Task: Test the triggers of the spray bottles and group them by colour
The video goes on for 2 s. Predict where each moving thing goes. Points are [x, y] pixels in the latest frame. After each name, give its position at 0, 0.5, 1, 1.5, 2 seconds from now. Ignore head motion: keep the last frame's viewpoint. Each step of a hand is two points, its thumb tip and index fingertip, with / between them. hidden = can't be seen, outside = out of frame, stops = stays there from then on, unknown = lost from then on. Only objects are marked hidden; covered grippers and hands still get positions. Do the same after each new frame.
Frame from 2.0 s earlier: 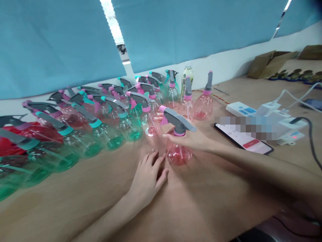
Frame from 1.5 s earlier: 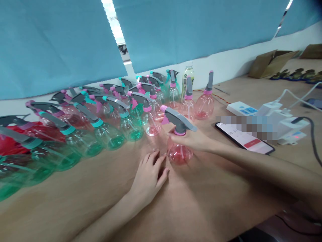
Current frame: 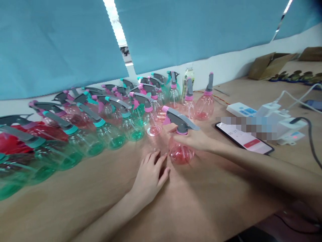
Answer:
pink spray bottle with grey trigger head: [182, 141] [182, 142] [182, 141] [182, 127] [172, 114]
right hand: [173, 135]/[169, 132] [168, 135]/[168, 130] [179, 154]/[185, 127] [178, 137]/[183, 118] [170, 121]/[175, 108]

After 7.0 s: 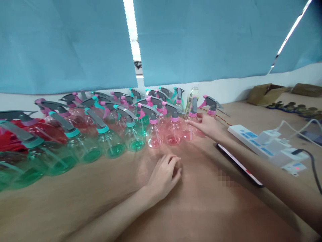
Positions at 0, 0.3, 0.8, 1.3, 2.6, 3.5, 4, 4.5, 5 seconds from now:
pink spray bottle with grey trigger head: [191, 122] [192, 123] [195, 144] [176, 161] [166, 169] [169, 167] [169, 167] [166, 167] [166, 167]
left hand: [178, 169]/[182, 162] [178, 169]/[182, 162] [184, 170]/[180, 151] [183, 187]/[171, 153] [149, 186]/[149, 173] stops
right hand: [188, 121]/[193, 119] [188, 122]/[196, 124] [195, 149]/[194, 143] [175, 174]/[165, 154] [154, 161]/[158, 157] [165, 164]/[158, 159] [167, 164]/[177, 164] [164, 164]/[157, 158] [164, 162]/[168, 162]

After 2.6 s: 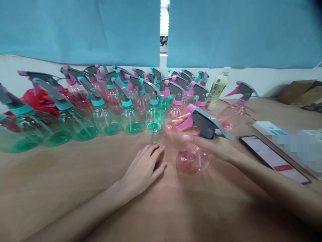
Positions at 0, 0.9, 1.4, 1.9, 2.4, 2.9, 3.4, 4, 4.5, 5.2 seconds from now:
right hand: [184, 134]/[186, 133] [190, 142]/[183, 136] [194, 141]/[205, 143] [191, 141]/[184, 134] [192, 139]/[196, 139] [189, 139]/[183, 135] [190, 139]/[181, 131] [191, 140]/[186, 137] [191, 138]/[178, 127] [191, 139]/[178, 128]

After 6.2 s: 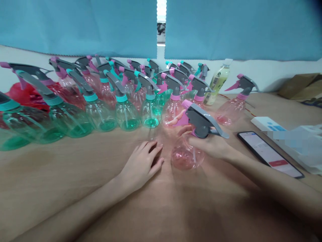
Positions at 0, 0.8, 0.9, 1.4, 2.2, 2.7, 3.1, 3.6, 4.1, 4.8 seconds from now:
right hand: [188, 137]/[184, 134] [188, 138]/[183, 135] [188, 137]/[182, 134] [188, 136]/[172, 122] [185, 136]/[174, 129] [186, 136]/[179, 133] [186, 136]/[180, 132] [186, 136]/[182, 133] [187, 137]/[183, 135] [186, 136]/[185, 134]

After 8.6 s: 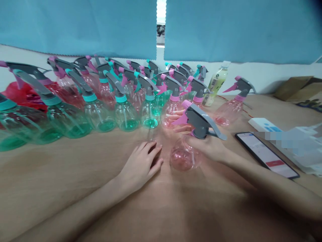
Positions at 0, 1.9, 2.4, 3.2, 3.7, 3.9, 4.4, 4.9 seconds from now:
pink spray bottle with grey trigger head: [191, 141] [191, 141] [193, 141] [194, 143] [204, 144] [223, 134] [222, 115] [216, 107]
left hand: [162, 159]/[163, 148] [162, 159]/[162, 147] [162, 159]/[162, 148] [161, 158]/[162, 147] [162, 155]/[161, 147] [163, 155]/[162, 148] [171, 155]/[171, 149] [173, 153]/[174, 148]
right hand: [184, 137]/[178, 133] [186, 138]/[191, 139] [189, 137]/[185, 135] [178, 139]/[182, 129] [198, 148]/[203, 140] [218, 134]/[221, 128] [219, 111]/[226, 112] [213, 102]/[220, 108]

